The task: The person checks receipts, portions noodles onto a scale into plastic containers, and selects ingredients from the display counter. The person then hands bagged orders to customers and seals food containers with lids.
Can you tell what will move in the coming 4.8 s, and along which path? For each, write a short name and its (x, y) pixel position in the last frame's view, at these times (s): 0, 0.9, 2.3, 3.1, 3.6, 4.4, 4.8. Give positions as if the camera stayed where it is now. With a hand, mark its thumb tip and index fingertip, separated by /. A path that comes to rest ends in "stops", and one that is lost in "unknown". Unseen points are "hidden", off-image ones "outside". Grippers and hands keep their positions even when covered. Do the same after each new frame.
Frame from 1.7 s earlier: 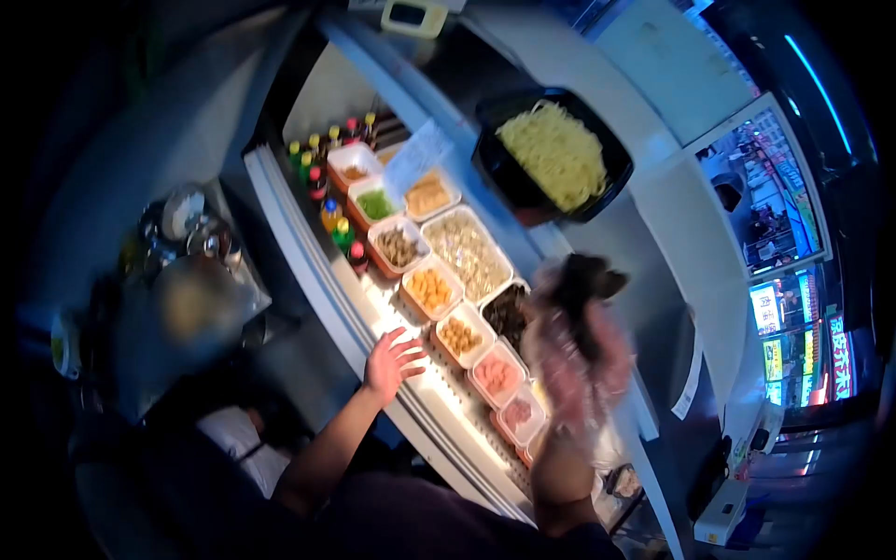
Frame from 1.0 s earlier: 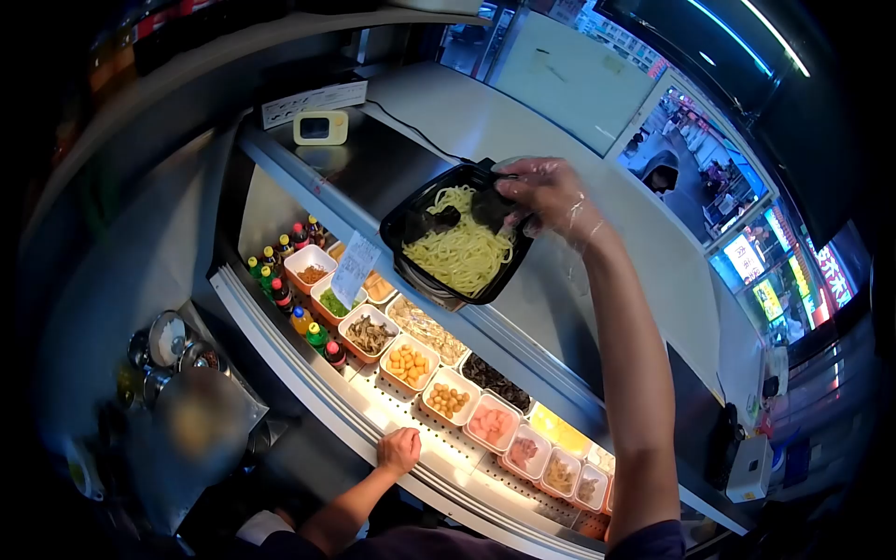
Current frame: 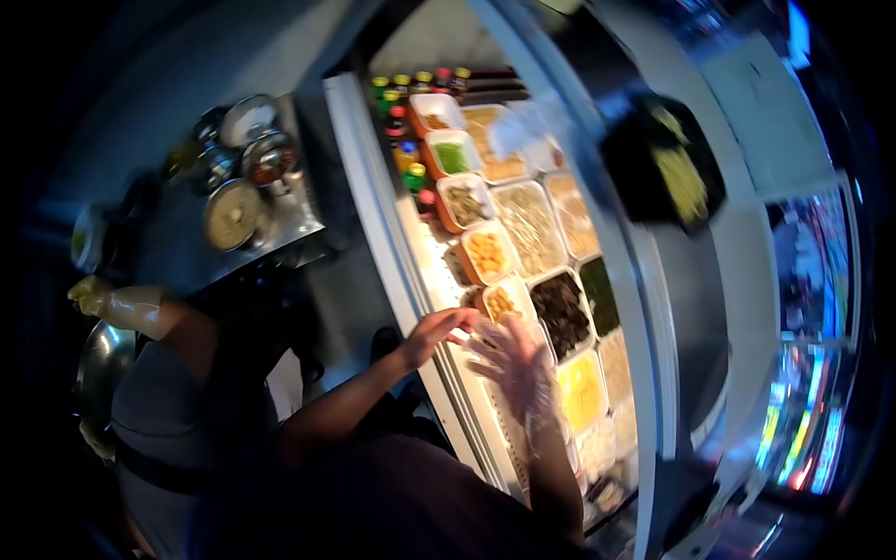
black plastic container: (664, 161) (664, 161) (587, 134) (135, 222) (149, 200) (218, 492) (204, 494)
handful of black wood ear mushrooms: (664, 137) (664, 137) (568, 90) (123, 274) hidden hidden hidden
portion of yellow noodles: (680, 176) (680, 176) (598, 153) (143, 259) hidden hidden hidden
left hand: (463, 327)/(475, 319) (525, 400)/(520, 392) (282, 392)/(282, 380) (350, 525)/(347, 523) (316, 522)/(313, 522) (228, 525)/(222, 521) (275, 555)/(270, 552)
right hand: (545, 345)/(503, 320) (530, 497)/(550, 475) (576, 223)/(555, 194) (156, 218)/(133, 208) (167, 220)/(169, 190) (219, 489)/(218, 483) (106, 485)/(110, 481)

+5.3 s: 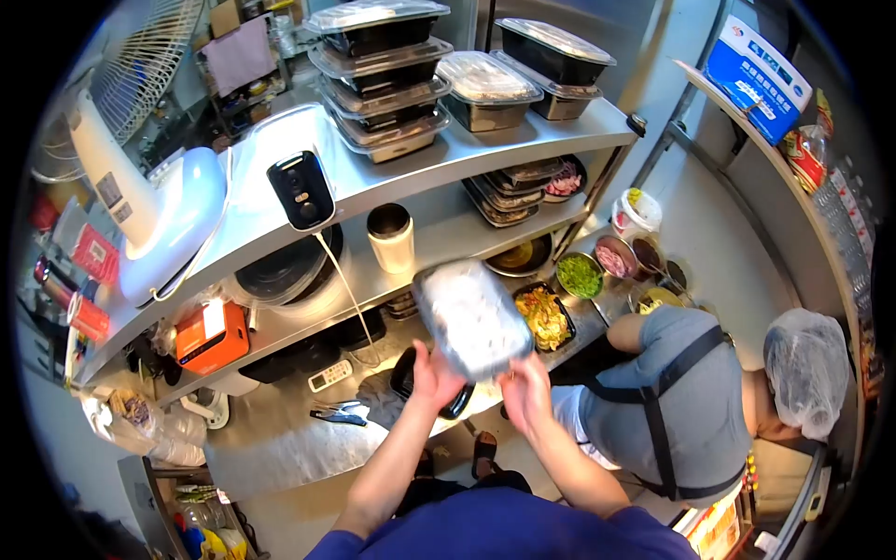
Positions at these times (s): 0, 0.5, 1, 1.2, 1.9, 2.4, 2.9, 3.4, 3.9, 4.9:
black plastic container: (473, 322) (417, 487) (362, 500) (350, 502) (297, 459) (277, 472) (341, 448) outside (758, 370) (779, 424)
clear plastic lid: (473, 316) (415, 485) (361, 498) (345, 501) (273, 498) (279, 152) (275, 161) stops
portion of shredded meat: (473, 319) (419, 486) (367, 497) (355, 499) (305, 454) (282, 474) (342, 446) outside (748, 369) hidden
left hand: (413, 341)/(457, 324) (366, 454)/(425, 432) (300, 460)/(354, 445) (287, 461)/(338, 449) (248, 439)/(279, 430) (229, 459)/(248, 442) (299, 426)/(342, 415) (546, 460)/(550, 457) (486, 491)/(485, 489) (413, 496)/(417, 499)
right hand: (515, 361)/(517, 349) (407, 456)/(413, 431) (303, 473)/(294, 455) (289, 473)/(268, 455) (172, 477)/(198, 469) (239, 173)/(247, 168) (394, 508)/(392, 485) outside (767, 400)/(767, 388) (775, 461)/(775, 455)

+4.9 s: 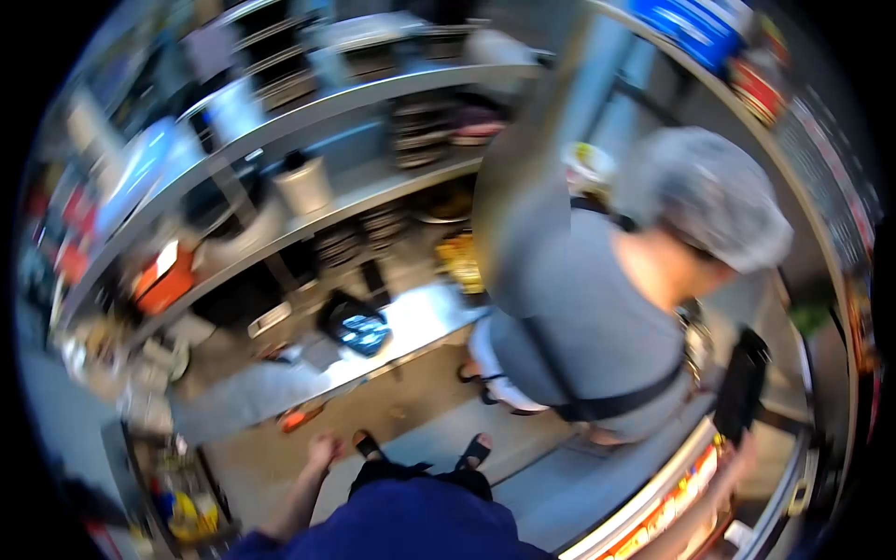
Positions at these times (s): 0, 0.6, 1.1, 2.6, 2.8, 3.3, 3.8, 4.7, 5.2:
black plastic container: (354, 323) (354, 323) (354, 323) (354, 318) (360, 324) (351, 327) (384, 286) (463, 262) (460, 259)
black plastic container: (742, 385) (277, 369) (233, 309) (357, 167) stops
black container of mixed salad: (461, 262) (461, 262) (461, 262) (461, 262) (466, 257) (455, 271) (422, 342) (410, 360) (406, 345)
left hand: (332, 431)/(336, 435) (248, 436)/(251, 432) (234, 489)/(236, 488) (319, 320)/(314, 307) (321, 321)/(320, 315) (312, 326)/(309, 320) (341, 283)/(340, 278) (422, 247)/(426, 244) (372, 315)/(379, 318)
right hand: (741, 432)/(742, 425) (311, 372)/(314, 374) (246, 305)/(253, 302) (467, 295)/(468, 300) (470, 290)/(474, 294) (460, 311)/(464, 312) (423, 376)/(426, 375) (418, 410)/(421, 411) (425, 391)/(427, 388)

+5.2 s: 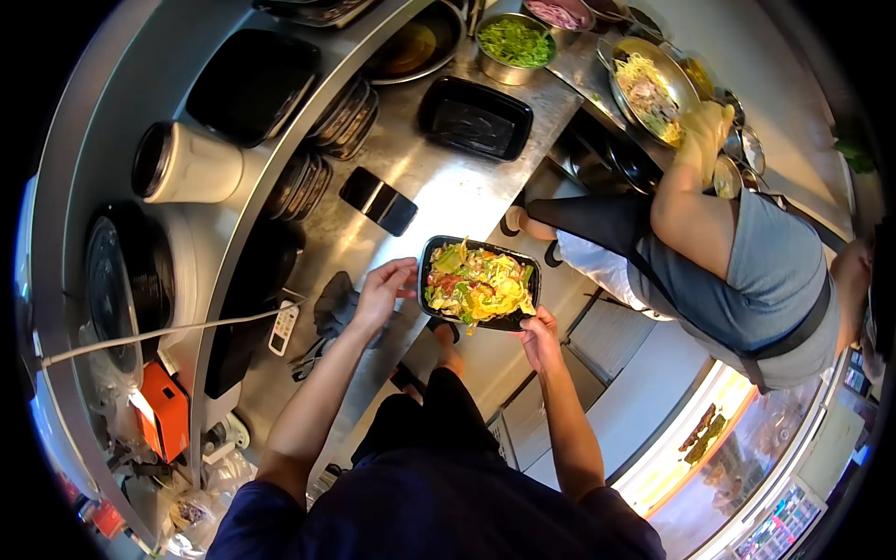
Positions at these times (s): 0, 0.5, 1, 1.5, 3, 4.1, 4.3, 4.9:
black container of mixed salad: (479, 283) (473, 235) (471, 225) (471, 223) (466, 225) (296, 436) stops
left hand: (408, 266)/(416, 260) (420, 258)/(418, 250) (425, 257)/(419, 250) (422, 251)/(417, 248) (421, 254)/(413, 245) (292, 464)/(287, 460) (280, 469)/(277, 465) (459, 330)/(460, 320)
right hand: (525, 322)/(527, 318) (525, 243)/(536, 244) (518, 276)/(512, 269) (503, 369)/(498, 368) (521, 233)/(516, 216) (316, 434)/(309, 423) (359, 439)/(355, 431) (500, 265)/(500, 262)

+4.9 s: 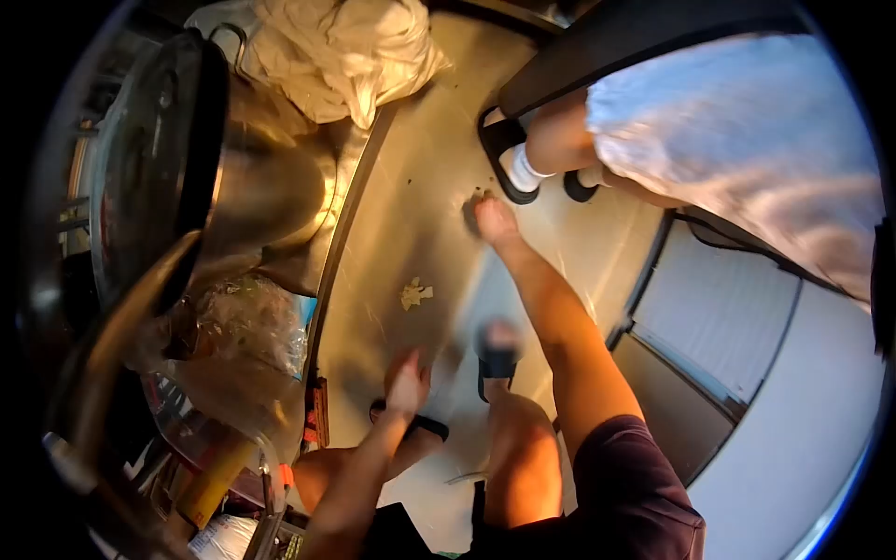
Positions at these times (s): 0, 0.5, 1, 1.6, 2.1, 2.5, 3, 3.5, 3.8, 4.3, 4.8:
pale yellow food scrap: (416, 294) (420, 290) (419, 302) (402, 334) (392, 329) (396, 325) (424, 417) outside hidden outside outside
small food crumbs: (482, 193) (448, 210) (472, 215) (481, 248) (502, 202) (496, 215) (509, 455) hidden hidden hidden hidden
left hand: (425, 372)/(422, 351) (412, 298)/(414, 286) (407, 304)/(409, 294) (395, 340)/(392, 324) (382, 333)/(380, 320) (386, 327)/(384, 314) (413, 414)/(418, 401) outside unknown
right hand: (486, 213)/(483, 207) (448, 223)/(450, 217) (470, 231)/(471, 223) (485, 261)/(483, 257) (503, 201)/(507, 193) (500, 215)/(503, 213) (521, 440)/(515, 439) outside unknown

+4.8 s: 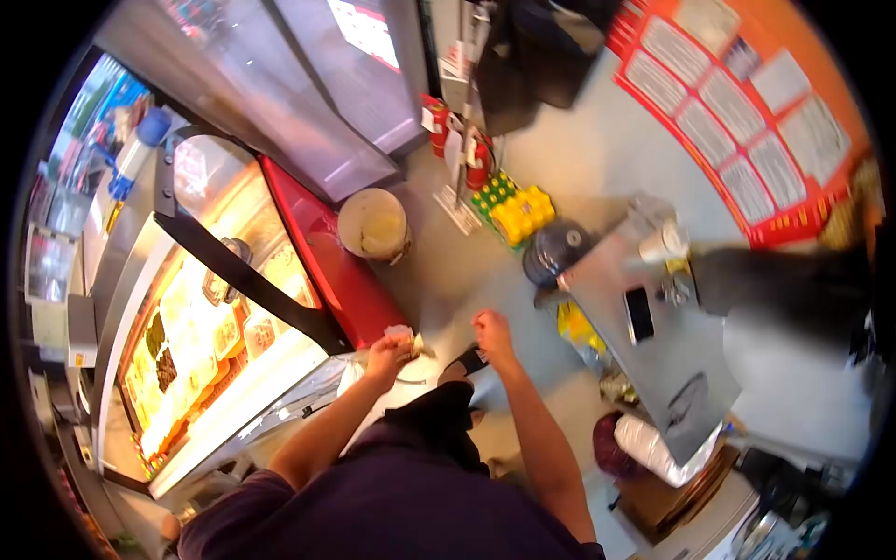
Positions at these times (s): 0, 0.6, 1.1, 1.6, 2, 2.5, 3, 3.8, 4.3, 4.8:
pale yellow food scrap: (410, 343) (367, 233) hidden hidden hidden hidden hidden hidden hidden hidden
left hand: (410, 343)/(409, 336) (360, 238)/(356, 238) (417, 249)/(412, 254) (541, 394)/(546, 389) outside outside outside outside outside outside
right hand: (478, 315)/(472, 325) (362, 171)/(367, 184) (506, 340)/(512, 328) (392, 520)/(388, 515) outside outside outside outside outside outside

